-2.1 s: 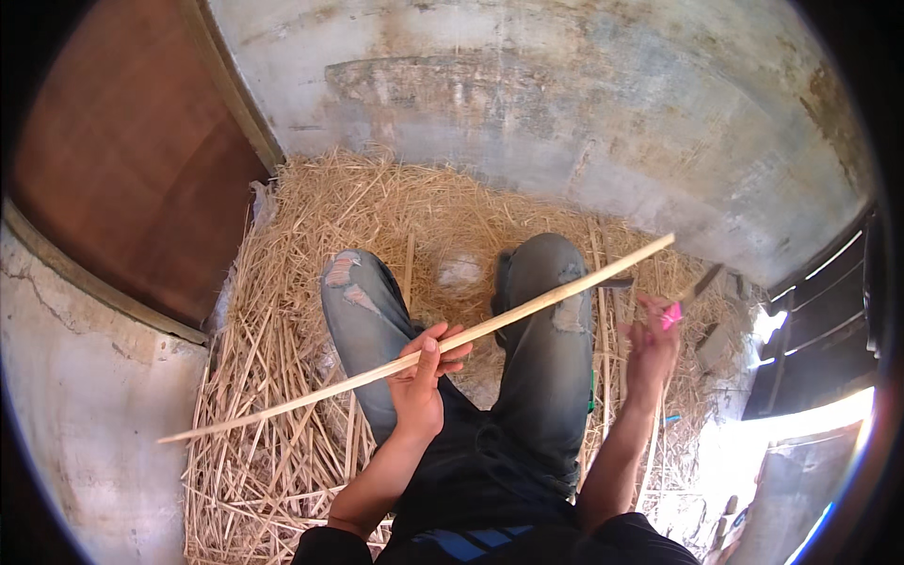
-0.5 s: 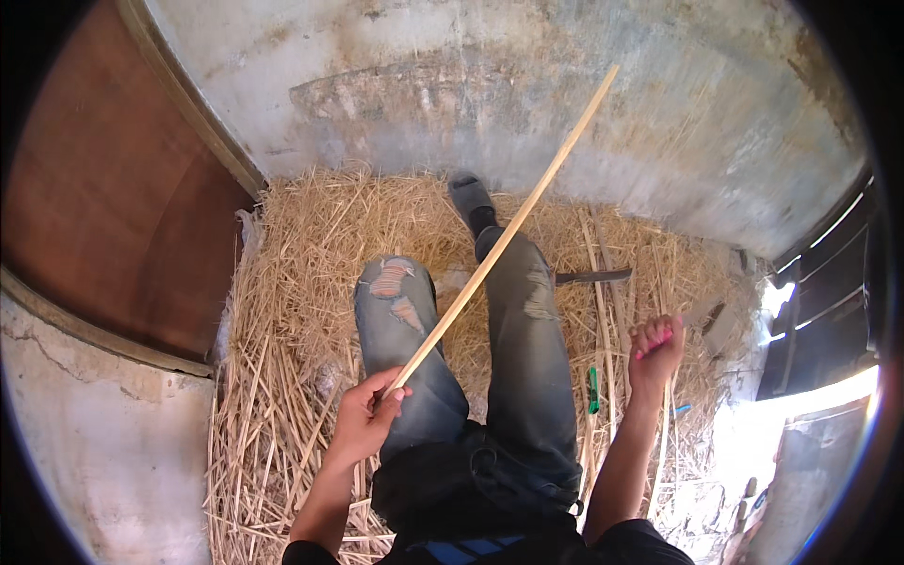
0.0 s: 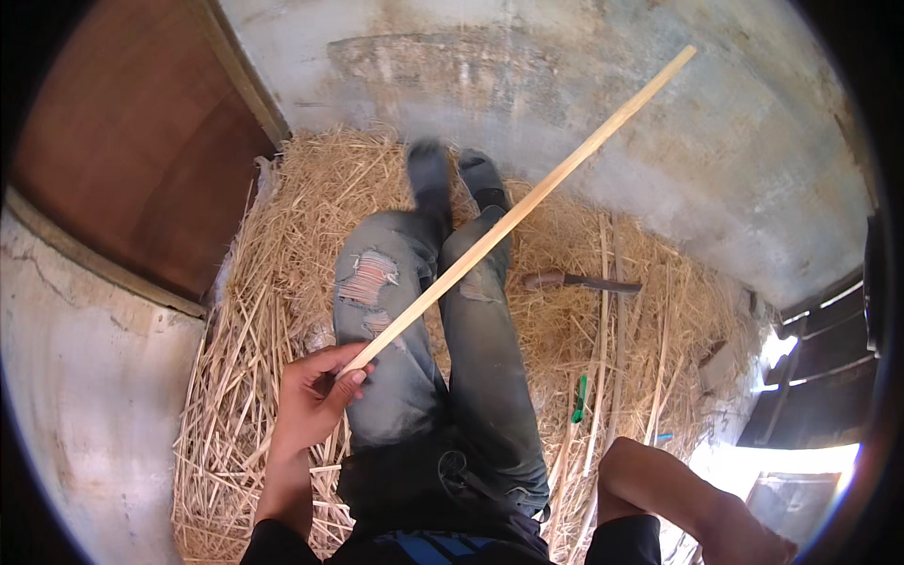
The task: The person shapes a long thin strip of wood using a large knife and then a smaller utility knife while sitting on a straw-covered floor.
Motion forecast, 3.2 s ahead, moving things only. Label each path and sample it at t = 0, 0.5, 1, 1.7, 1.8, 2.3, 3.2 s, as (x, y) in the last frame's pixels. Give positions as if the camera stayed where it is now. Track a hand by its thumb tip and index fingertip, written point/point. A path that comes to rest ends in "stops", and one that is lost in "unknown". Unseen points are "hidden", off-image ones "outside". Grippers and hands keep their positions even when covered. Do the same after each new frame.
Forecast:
long thin wooden strip: (520, 212) (508, 197) (521, 194) (501, 263) (504, 249) (530, 211) (525, 212)
small pink-handled knife: (647, 329) (606, 306) (555, 279) (550, 214) (549, 216) (559, 212) (525, 228)
left hand: (364, 374)/(368, 346) (392, 359)/(396, 332) (421, 329)/(430, 300) (365, 388)/(363, 367) (374, 371)/(375, 353) (404, 349)/(406, 335) (407, 348)/(408, 330)
right hand: (794, 436)/(762, 451) (795, 418)/(761, 429) (554, 297)/(537, 309) (553, 226)/(546, 247) (554, 226)/(548, 244) (548, 216)/(557, 242) (527, 239)/(532, 265)

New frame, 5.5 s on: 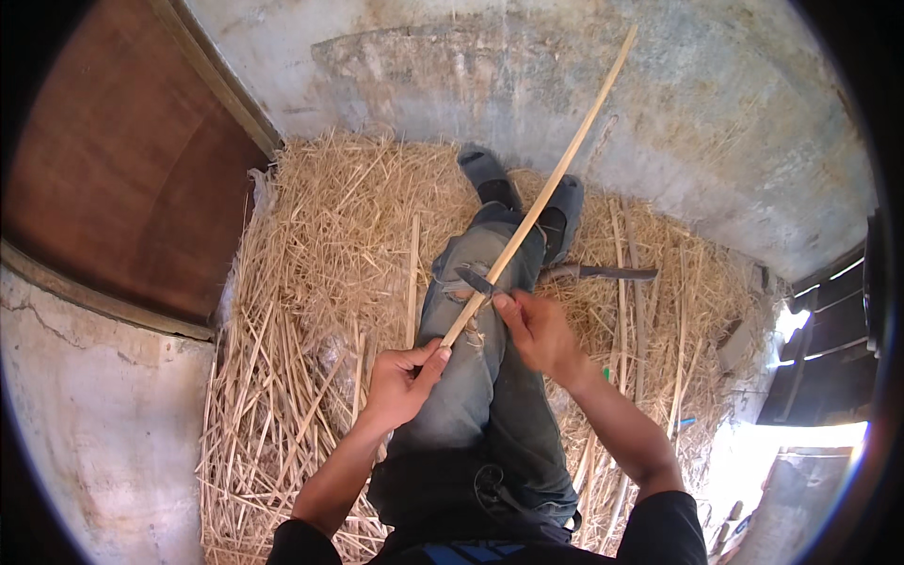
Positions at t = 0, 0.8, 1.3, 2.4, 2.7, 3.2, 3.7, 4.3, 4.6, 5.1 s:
long thin wooden strip: (541, 202) (526, 217) (527, 215) (543, 199) (561, 210) (555, 214) (550, 217) (564, 214) stops
small pink-handled knife: (494, 292) (535, 216) (516, 269) (532, 277) (510, 300) (588, 234) (534, 243) (563, 225) (504, 293) (568, 258)
right hand: (496, 314)/(514, 336) (542, 230)/(551, 251) (522, 263)/(540, 283) (516, 295)/(529, 298) (501, 317)/(513, 308) (586, 258)/(578, 271) (544, 246)/(541, 262) (564, 236)/(562, 253) (508, 297)/(512, 309) (577, 264)/(558, 285)

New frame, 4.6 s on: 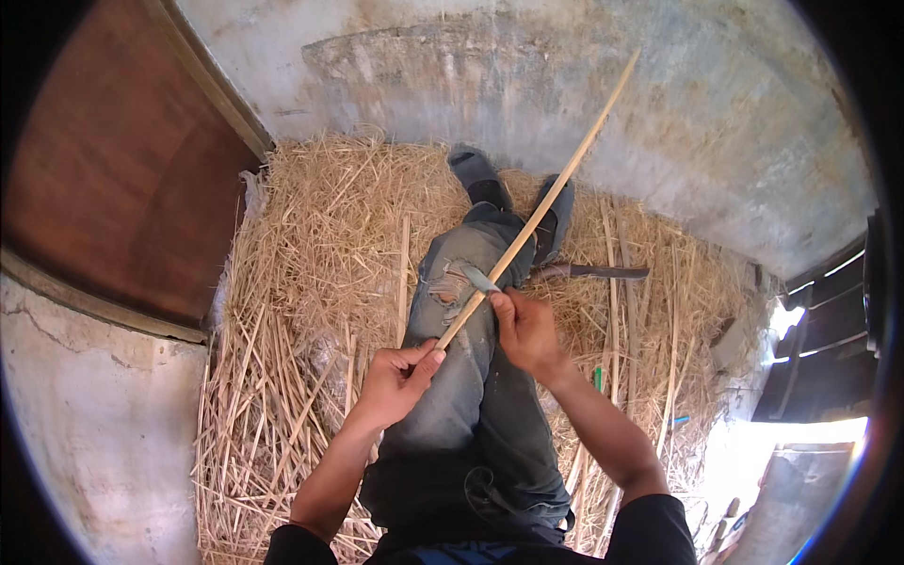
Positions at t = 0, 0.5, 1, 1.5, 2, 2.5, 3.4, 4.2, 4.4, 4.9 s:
long thin wooden strip: (542, 209) (549, 207) (545, 206) (543, 209) (545, 204) (544, 204) (544, 216) (532, 236) (533, 245) (537, 237)
small pink-handled knife: (494, 291) (559, 255) (515, 284) (538, 228) (485, 309) (541, 227) (608, 172) (506, 288) (489, 335) (563, 223)
left hand: (441, 359)/(445, 353) (431, 354)/(449, 357) (439, 362)/(449, 354) (439, 362)/(448, 353) (442, 366)/(439, 351) (447, 369)/(440, 350) (433, 381)/(430, 361) (414, 397)/(431, 393) (412, 404)/(427, 399) (419, 406)/(430, 395)
right hand: (498, 294)/(503, 307) (567, 260)/(549, 282) (510, 292)/(529, 303) (519, 270)/(535, 283) (498, 305)/(524, 315) (540, 256)/(547, 271) (583, 207)/(595, 223) (500, 308)/(525, 310) (504, 318)/(528, 318) (551, 251)/(559, 271)

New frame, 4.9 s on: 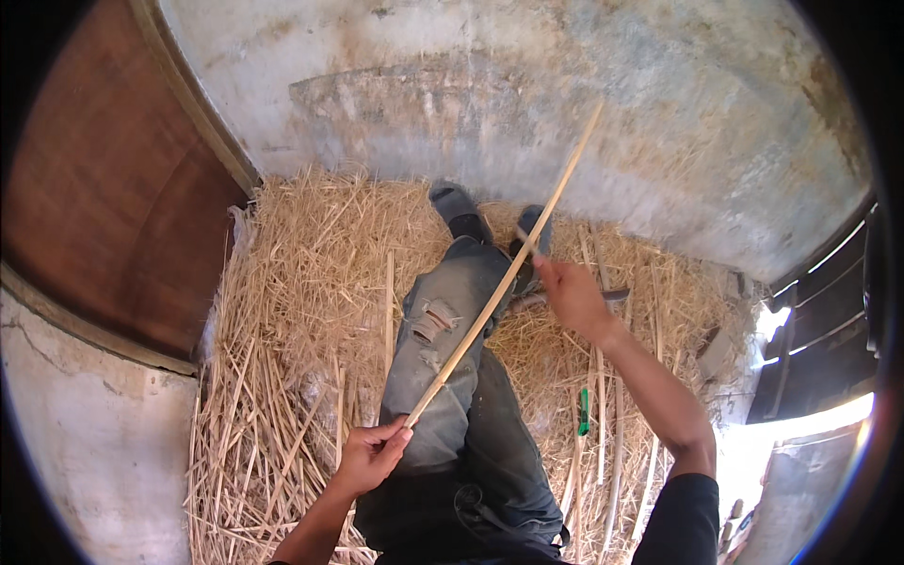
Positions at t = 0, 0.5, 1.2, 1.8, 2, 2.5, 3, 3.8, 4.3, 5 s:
long thin wooden strip: (511, 270) (511, 268) (511, 249) (498, 251) (495, 250) (493, 276) (496, 273) (501, 279) (508, 267) (515, 255)
small pink-handled knife: (535, 254) (488, 330) (563, 242) (486, 307) (532, 231) (572, 215) (520, 265) (508, 254) (456, 353) (455, 359)
left hand: (407, 435)/(418, 423) (408, 440)/(408, 421) (390, 443)/(389, 426) (388, 435)/(388, 420) (389, 434)/(388, 418) (373, 445)/(391, 439) (394, 432)/(399, 418) (399, 421)/(399, 395) (410, 413)/(408, 387) (422, 399)/(417, 376)
right hand: (524, 282)/(535, 300) (505, 310)/(527, 316) (557, 246)/(566, 271) (484, 323)/(511, 324) (536, 242)/(555, 259) (558, 210)/(563, 240) (491, 273)/(507, 274) (521, 278)/(510, 248) (484, 361)/(454, 332) (480, 365)/(451, 340)

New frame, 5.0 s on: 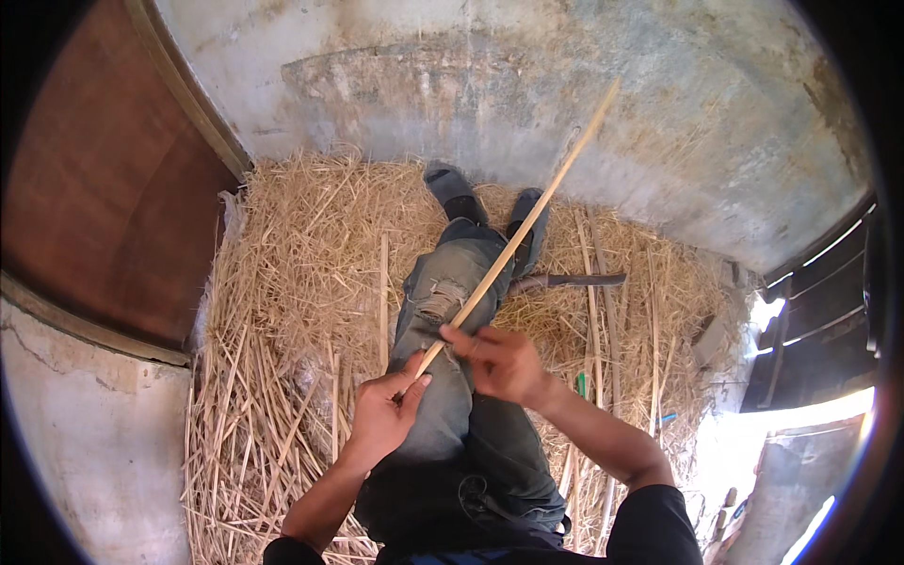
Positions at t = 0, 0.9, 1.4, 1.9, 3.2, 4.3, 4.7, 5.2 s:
long thin wooden strip: (518, 236) (509, 239) (515, 231) (509, 255) (466, 294) (470, 295) (469, 321) (453, 303)
small pink-handled knife: (458, 342) (460, 340) (540, 284) (528, 264) (476, 310) (466, 327) (590, 192) (531, 243)
left hand: (423, 383)/(417, 359) (430, 383)/(426, 356) (431, 389)/(426, 359) (408, 412)/(405, 388) (440, 364)/(444, 346) (436, 371)/(438, 357) (428, 403)/(427, 384) (421, 378)/(438, 377)
right hand: (482, 348)/(453, 322) (481, 358)/(454, 334) (506, 303)/(519, 283) (501, 265)/(505, 270) (471, 320)/(498, 322) (462, 336)/(489, 336) (593, 190)/(595, 208) (533, 250)/(539, 268)

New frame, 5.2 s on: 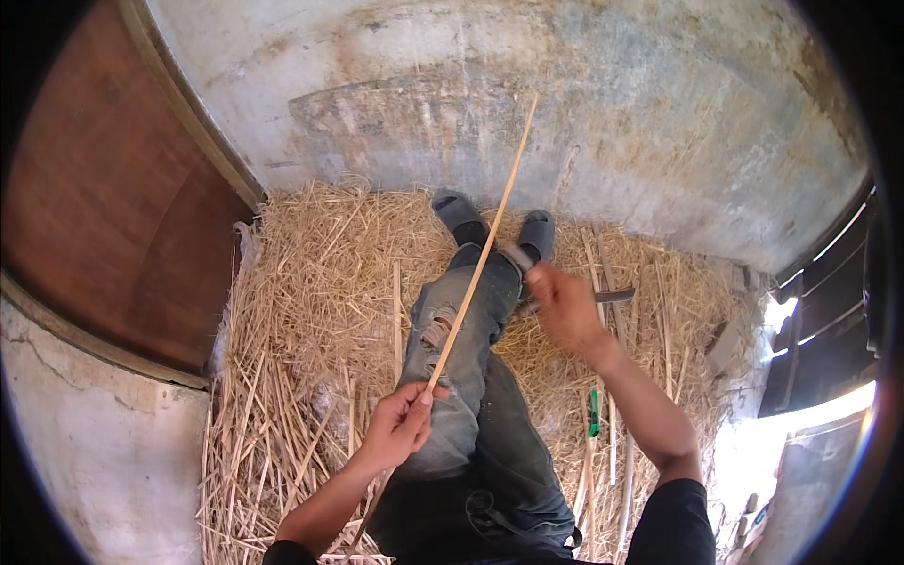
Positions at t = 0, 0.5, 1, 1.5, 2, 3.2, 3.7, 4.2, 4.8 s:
long thin wooden strip: (456, 326) (463, 330) (461, 345) (455, 344) (456, 355) (436, 380) (436, 380) (439, 374) (433, 390)
small pink-handled knife: (528, 266) (494, 298) (514, 259) (482, 311) (512, 257) (555, 237) (485, 316) (600, 168) (533, 216)
left hand: (427, 397)/(445, 396) (437, 401)/(447, 387) (439, 410)/(443, 390) (433, 413)/(435, 391) (430, 423)/(428, 404) (399, 452)/(397, 429) (402, 449)/(398, 424) (391, 451)/(390, 428) (407, 448)/(400, 409)
right hand: (529, 272)/(538, 289) (489, 299)/(511, 302) (515, 271)/(533, 281) (477, 321)/(504, 319) (511, 268)/(535, 266) (549, 245)/(563, 253) (489, 323)/(509, 316) (588, 189)/(597, 200) (502, 233)/(511, 247)

